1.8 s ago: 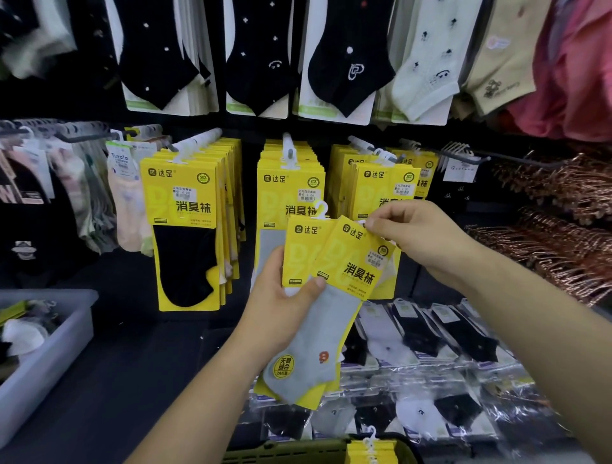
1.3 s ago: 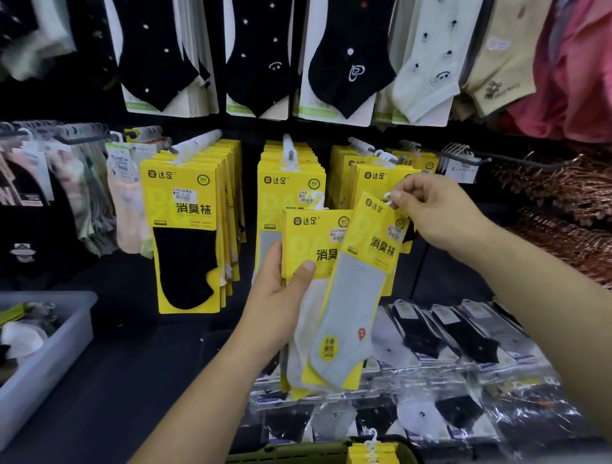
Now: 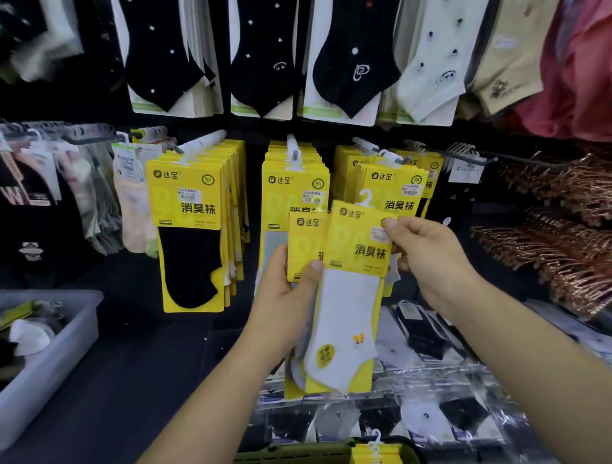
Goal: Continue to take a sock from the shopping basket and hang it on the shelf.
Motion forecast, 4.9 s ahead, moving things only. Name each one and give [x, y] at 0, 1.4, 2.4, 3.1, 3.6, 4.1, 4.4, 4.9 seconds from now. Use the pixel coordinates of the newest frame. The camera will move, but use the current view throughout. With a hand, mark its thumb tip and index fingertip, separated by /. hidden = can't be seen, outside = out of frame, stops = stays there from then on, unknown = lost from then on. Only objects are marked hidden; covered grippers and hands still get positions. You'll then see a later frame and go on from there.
white sock pack with butterfly: [348, 298] [405, 251] hidden hidden hidden hidden hidden hidden
heather grey sock pack: [302, 263] [345, 304] [380, 242] [367, 225] stops
left hand: [315, 261]/[317, 247] [347, 261]/[358, 247] [383, 207]/[356, 198] [371, 176]/[366, 170] [368, 207]/[330, 203] outside outside outside
right hand: [386, 220]/[378, 235] [394, 205]/[387, 223] [411, 186]/[426, 194] [377, 205]/[392, 176] [395, 225]/[407, 207] outside outside outside

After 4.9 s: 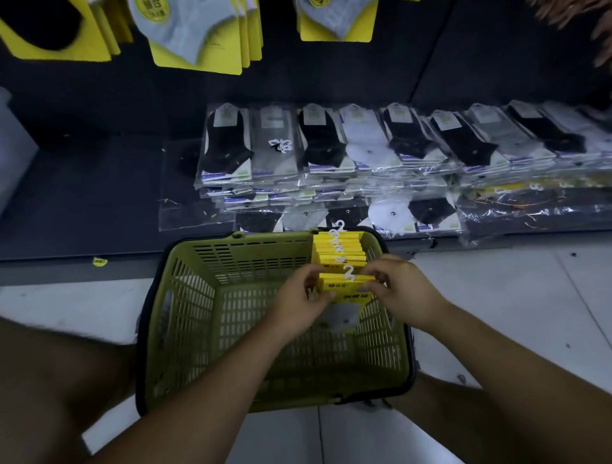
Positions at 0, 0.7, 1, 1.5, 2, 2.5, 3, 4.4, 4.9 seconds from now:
grey sock pack with red emblem: [342, 304] [285, 307] [286, 306] [287, 308] [282, 300] hidden hidden hidden hidden
plain pink sock pack: hidden [335, 285] [335, 285] [335, 285] [344, 290] [296, 300] [280, 303] hidden hidden
plain black sock pack: hidden hidden hidden hidden hidden hidden hidden [317, 347] [304, 346]
cream sock pack with green emblem: hidden hidden hidden hidden hidden hidden hidden [288, 305] [274, 307]
left hand: [330, 295]/[326, 272] [287, 281]/[283, 271] [289, 281]/[285, 270] [290, 281]/[285, 272] [275, 272]/[278, 260] [283, 248]/[298, 253] [279, 270]/[272, 256] [274, 249]/[284, 252] [281, 267]/[272, 253]
right hand: [362, 284]/[361, 281] [355, 272]/[359, 259] [355, 269]/[359, 254] [355, 269]/[358, 256] [364, 280]/[361, 273] [323, 250]/[321, 244] [350, 260]/[352, 249] [314, 243]/[314, 243] [349, 243]/[350, 236]

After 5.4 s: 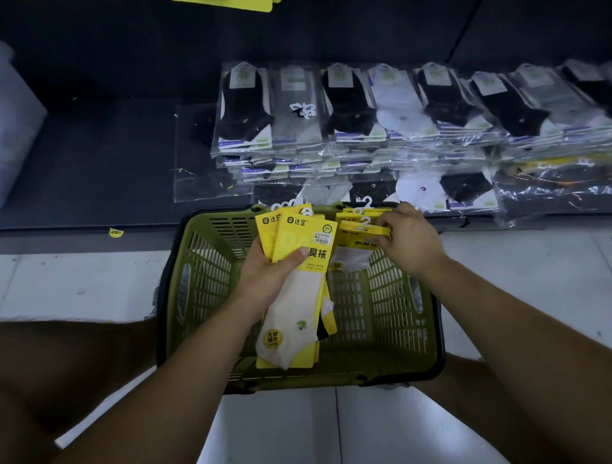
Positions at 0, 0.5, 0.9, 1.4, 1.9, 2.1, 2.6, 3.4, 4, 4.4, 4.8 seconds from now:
plain black sock pack: [325, 327] [312, 312] hidden hidden hidden hidden hidden hidden hidden hidden hidden
cream sock pack with green emblem: [296, 290] [285, 279] [282, 281] hidden hidden hidden hidden hidden hidden hidden hidden
pink sock pack with round sticker: [356, 249] [374, 248] [327, 281] [310, 287] [303, 285] [301, 283] [299, 267] [277, 98] outside outside outside
black sock pack with yellow emblem: hidden hidden hidden hidden hidden hidden hidden [520, 223] [450, 147] [471, 92] [423, 101]
grey sock pack with red emblem: hidden hidden hidden [356, 237] [352, 239] [354, 243] [409, 195] [432, 139] [356, 69] [369, 13] outside
left hand: [304, 249]/[291, 233] [291, 237]/[279, 223] [290, 210]/[298, 217] [307, 248]/[294, 233] [300, 249]/[284, 234] [298, 246]/[280, 231] [294, 220]/[270, 207] outside outside outside outside
right hand: [378, 237]/[380, 225] [397, 194]/[395, 193] [347, 201]/[343, 205] [382, 215]/[390, 198] [367, 227]/[372, 218] [366, 228]/[371, 224] [442, 114]/[428, 124] outside outside outside outside

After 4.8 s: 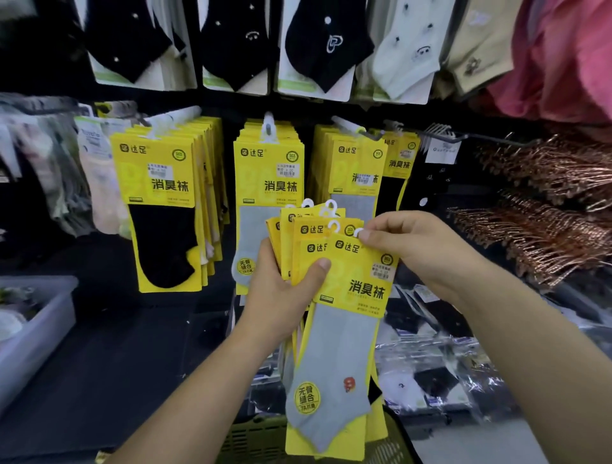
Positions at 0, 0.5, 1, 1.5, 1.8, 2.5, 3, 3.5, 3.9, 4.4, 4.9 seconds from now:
pink sock pack with round sticker: [306, 230] [312, 216] [298, 206] [297, 206] [288, 227] [305, 299] [307, 299] [312, 304] [322, 312] [328, 306] [364, 211]
grey sock pack with red emblem: hidden hidden hidden hidden hidden hidden hidden hidden [285, 237] [297, 233] [293, 297]
black sock pack with yellow emblem: [375, 387] [324, 320] [316, 310] [318, 316] [333, 326] [378, 213] [363, 213] [356, 179] [356, 179] [356, 179] hidden
grey sock pack with red emblem: [340, 342] [390, 253] [371, 205] [360, 191] [360, 191] [360, 191] hidden hidden hidden hidden hidden
left hand: [322, 264]/[302, 244] [318, 244]/[286, 218] [305, 240]/[282, 214] [306, 240]/[281, 214] [317, 254]/[285, 218] [297, 247]/[274, 220] [300, 246]/[276, 219] [303, 245]/[276, 220] [316, 258]/[285, 231] [325, 255]/[287, 229] [297, 246]/[269, 218]
right hand: [355, 232]/[357, 239] [394, 152]/[389, 162] [375, 129]/[368, 140] [351, 187]/[349, 223] [341, 231]/[347, 243] [405, 150]/[396, 154] [389, 152]/[385, 156] [319, 213]/[339, 219] [346, 233]/[350, 228] [357, 193]/[352, 202] [386, 133]/[383, 139]

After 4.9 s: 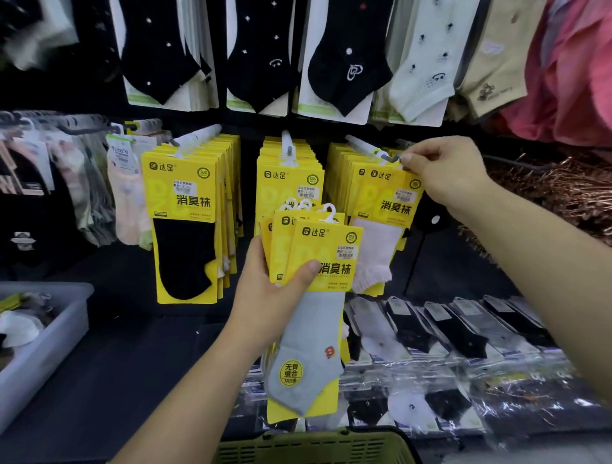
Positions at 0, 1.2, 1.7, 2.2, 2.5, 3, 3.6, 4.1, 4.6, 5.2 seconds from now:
plain black sock pack: hidden hidden hidden hidden hidden hidden [288, 387] [311, 331] [301, 324] [316, 330]
cream sock pack with green emblem: hidden [294, 333] [306, 314] [307, 312] [310, 313] [326, 319] [339, 333] [377, 267] [372, 235] [379, 227]
pink sock pack with round sticker: [379, 230] [382, 214] [382, 214] hidden hidden hidden hidden hidden hidden hidden
grey sock pack with red emblem: [314, 316] [343, 322] [395, 243] [375, 233] [378, 228] [378, 228] [378, 228] hidden hidden hidden
left hand: [316, 264]/[287, 235] [317, 265]/[299, 245] [306, 255]/[286, 241] [308, 257]/[288, 238] [309, 258]/[292, 238] [319, 259]/[295, 236] [325, 279]/[309, 254] [311, 266]/[291, 241] [305, 264]/[285, 240] [319, 264]/[295, 237]
right hand: [402, 154]/[399, 160] [366, 239]/[358, 249] [430, 194]/[419, 195] [400, 178]/[404, 185] [393, 193]/[403, 212] [343, 255]/[346, 256] [355, 225]/[355, 232] [402, 172]/[400, 178] [398, 157]/[384, 155] [333, 253]/[347, 266]

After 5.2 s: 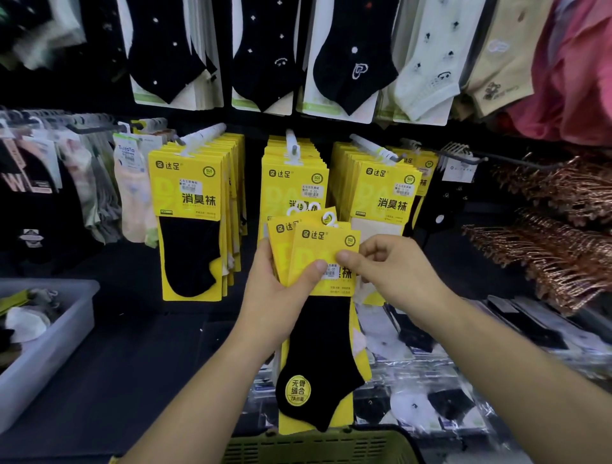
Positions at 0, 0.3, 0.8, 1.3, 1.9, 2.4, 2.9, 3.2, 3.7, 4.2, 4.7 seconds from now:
plain pink sock pack: hidden hidden [308, 285] [301, 279] [294, 281] [301, 284] [310, 296] [322, 297] [336, 306] [359, 279] [374, 235]
lilac sock pack with blue emblem: hidden hidden [294, 362] [288, 337] [274, 345] [275, 345] [283, 353] [292, 357] [302, 267] [307, 317] [306, 310]
plain black sock pack: [320, 327] [337, 327] [361, 295] [382, 260] [398, 276] [384, 238] [382, 234] [383, 222] [383, 222] [383, 222] hidden
left hand: [323, 262]/[299, 235] [315, 262]/[301, 237] [312, 263]/[299, 238] [288, 250]/[265, 225] [284, 251]/[258, 223] [289, 259]/[270, 233] [299, 265]/[283, 240] [316, 265]/[294, 235] [321, 275]/[304, 247] [318, 270]/[306, 243] [308, 266]/[294, 238]
right hand: [337, 251]/[351, 264] [355, 251]/[363, 263] [390, 233]/[386, 243] [419, 203]/[411, 207] [433, 227]/[427, 228] [415, 188]/[411, 188] [405, 184]/[418, 194] [336, 236]/[354, 249] [363, 247]/[369, 248] [394, 179]/[386, 193] [405, 153]/[394, 160]

